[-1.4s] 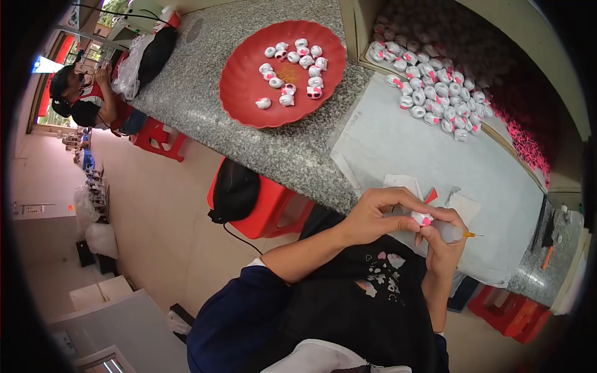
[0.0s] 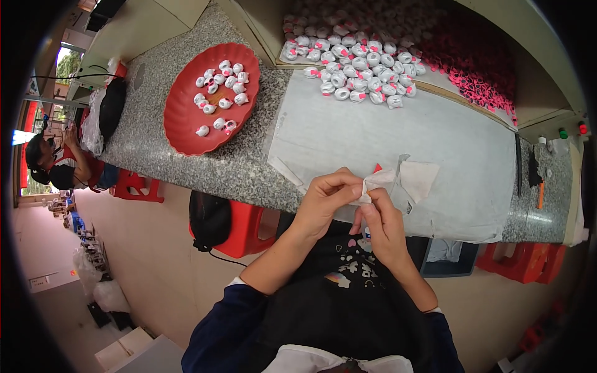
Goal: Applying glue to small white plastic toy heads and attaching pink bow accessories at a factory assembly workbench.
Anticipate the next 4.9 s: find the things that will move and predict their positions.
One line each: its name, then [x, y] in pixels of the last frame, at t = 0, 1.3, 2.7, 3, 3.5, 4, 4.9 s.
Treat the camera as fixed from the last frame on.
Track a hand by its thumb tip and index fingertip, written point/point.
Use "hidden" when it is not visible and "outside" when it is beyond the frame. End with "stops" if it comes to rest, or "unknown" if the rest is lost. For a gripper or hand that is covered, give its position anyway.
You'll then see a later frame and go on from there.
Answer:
glue bottle with orange nozzle: [368, 227] [388, 222] [429, 235] [433, 233] [428, 232] [428, 238] [426, 238]
black utility knife: [518, 177] [518, 177] [511, 218] [497, 224] [490, 220] [480, 228] [476, 226]
crumpled white tissue: [375, 184] [357, 181] stops
left hand: [357, 190]/[363, 187] [376, 225]/[379, 191] [444, 218]/[448, 227] [450, 212]/[456, 219] [446, 207]/[447, 221] [451, 216]/[449, 227] [449, 214]/[448, 228]
right hand: [365, 206]/[359, 197] [385, 215]/[381, 209] [500, 228]/[494, 213] [486, 232]/[486, 212] [482, 235]/[487, 221] [479, 239]/[483, 225] [473, 240]/[475, 226]

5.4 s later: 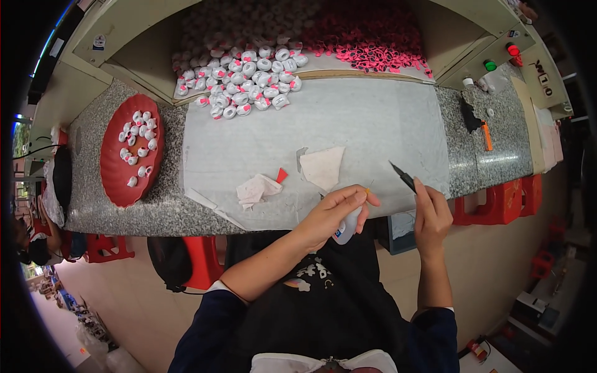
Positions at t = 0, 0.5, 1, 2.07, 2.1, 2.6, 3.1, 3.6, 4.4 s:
glue bottle with orange nozzle: [348, 223] [342, 225] [301, 231] [235, 214] [235, 214] [236, 220] [230, 235] [238, 210] [346, 174]
black utility knife: [409, 182] [393, 199] [450, 129] [438, 139] stops
crumpled white tissue: [257, 190] [257, 190] [257, 190] [240, 191] [239, 192] [233, 207] [221, 208] [258, 200] [228, 178]
left hand: [363, 194]/[373, 206] [360, 193]/[362, 209] [304, 193]/[317, 214] [232, 208]/[242, 209] [231, 207]/[241, 209] [238, 211]/[238, 208] [232, 216]/[243, 219] [229, 192]/[245, 193] [280, 95]/[294, 83]
right hand: [422, 197]/[419, 182] [409, 210]/[404, 197] [456, 144]/[457, 127] [254, 180]/[248, 177] [253, 184]/[245, 181] [246, 196]/[245, 193] [244, 205]/[237, 199] [282, 198]/[270, 180] [343, 184]/[348, 158]

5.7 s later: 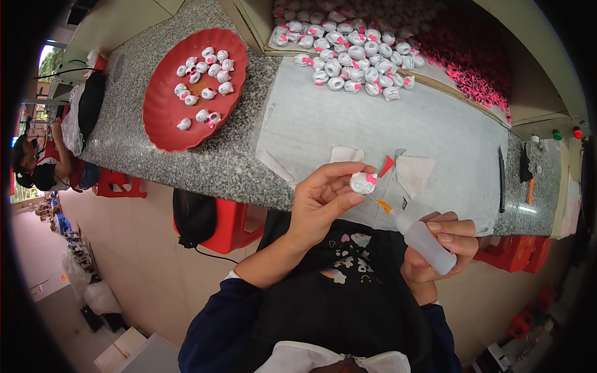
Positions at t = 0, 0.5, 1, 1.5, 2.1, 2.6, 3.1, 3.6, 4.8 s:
glue bottle with orange nozzle: [424, 242] [415, 245] [422, 245] [421, 245] [421, 241] [472, 139] [438, 70] [465, 104] [404, 197]
white toy head with pink bow: [363, 183] [364, 184] [365, 187] [369, 187] [369, 185] [333, 157] [335, 164] [350, 167] [358, 181]
left hand: [360, 197]/[359, 165] [361, 200]/[361, 166] [362, 202]/[363, 167] [367, 204]/[371, 174] [364, 202]/[372, 176] [327, 173]/[323, 138] [329, 179]/[326, 145] [344, 181]/[342, 147] [354, 194]/[358, 172]
right hand: [402, 266]/[442, 237] [392, 264]/[433, 242] [400, 265]/[439, 242] [402, 259]/[441, 241] [403, 255]/[441, 239] [458, 139]/[467, 130] [436, 75]/[440, 66] [453, 98]/[456, 92] [371, 196]/[388, 176]

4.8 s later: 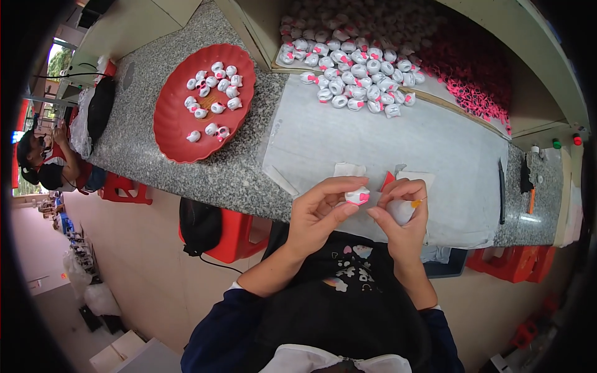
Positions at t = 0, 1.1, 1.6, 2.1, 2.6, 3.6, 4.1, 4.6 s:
glue bottle with orange nozzle: [402, 211] [402, 219] [402, 202] [427, 221] [442, 216] [416, 260] stops
white toy head with pink bow: [357, 196] [368, 213] [232, 119] [224, 120] stops
white toy head with pink bow: hidden hidden hidden hidden [365, 181] [370, 200] [368, 202] [372, 205]
tiny pink toy glasses: hidden [366, 222] [283, 164] [223, 122] stops
left hand: [354, 208]/[358, 187] [363, 226]/[369, 202] [242, 124]/[234, 110] [370, 101]/[378, 86] [370, 197]/[372, 177] [367, 216]/[366, 183] [365, 218]/[365, 183] [369, 220]/[375, 190]
right hand: [371, 210]/[388, 191] [370, 223]/[375, 205] [377, 205]/[379, 176] [404, 222]/[411, 194] [433, 225]/[443, 204] [392, 278]/[430, 261] stops

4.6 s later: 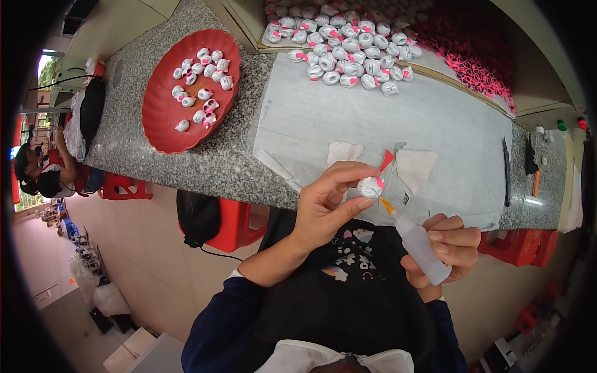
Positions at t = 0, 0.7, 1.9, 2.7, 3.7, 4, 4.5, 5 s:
glue bottle with orange nozzle: [422, 249] [428, 246] [486, 88] [418, 195] [410, 203] [410, 205] [408, 197] [405, 195]
white toy head with pink bow: [370, 186] [371, 183] [331, 157] [366, 179] [373, 196] [375, 196] [372, 189] [368, 186]
tiny pink toy glasses: hidden hidden hidden [371, 190] [373, 206] [374, 205] [369, 198] [369, 197]
left hand: [367, 203]/[373, 170] [366, 199]/[369, 163] [333, 172]/[326, 138] [359, 193]/[367, 169] [362, 204]/[370, 184] [366, 207]/[375, 184] [367, 202]/[372, 177] [364, 198]/[368, 175]
right hand: [397, 263]/[439, 250] [409, 263]/[446, 246] [465, 76]/[463, 73] [378, 195]/[389, 187] [374, 211]/[379, 184] [378, 204]/[379, 183] [377, 201]/[377, 178] [375, 198]/[375, 170]

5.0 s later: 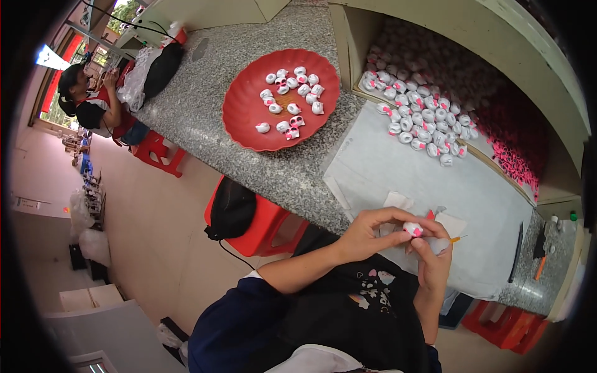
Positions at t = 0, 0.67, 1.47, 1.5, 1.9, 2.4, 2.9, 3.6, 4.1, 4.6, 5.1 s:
glue bottle with orange nozzle: [437, 244] [455, 246] [473, 277] [471, 279] [447, 289] [443, 291] [445, 289] [448, 288] [494, 205] [496, 129] [461, 240]
white toy head with pink bow: [412, 229] [298, 107] stops
white toy head with pink bow: hidden hidden [413, 229] [413, 230] [414, 231] [415, 232] [417, 235] [418, 234] [386, 188] [389, 199] [411, 214]
left hand: [407, 238]/[415, 221] [420, 140]/[429, 129] [410, 235]/[410, 212] [409, 237]/[410, 213] [408, 243]/[413, 217] [409, 244]/[414, 218] [412, 248]/[417, 221] [412, 248]/[422, 227] [384, 203]/[383, 173] [387, 212]/[387, 185] [407, 228]/[411, 202]
right hand: [414, 241]/[419, 219] [446, 254]/[457, 233] [468, 282]/[485, 268] [461, 288]/[482, 273] [425, 302]/[460, 292] [421, 298]/[457, 292] unknown

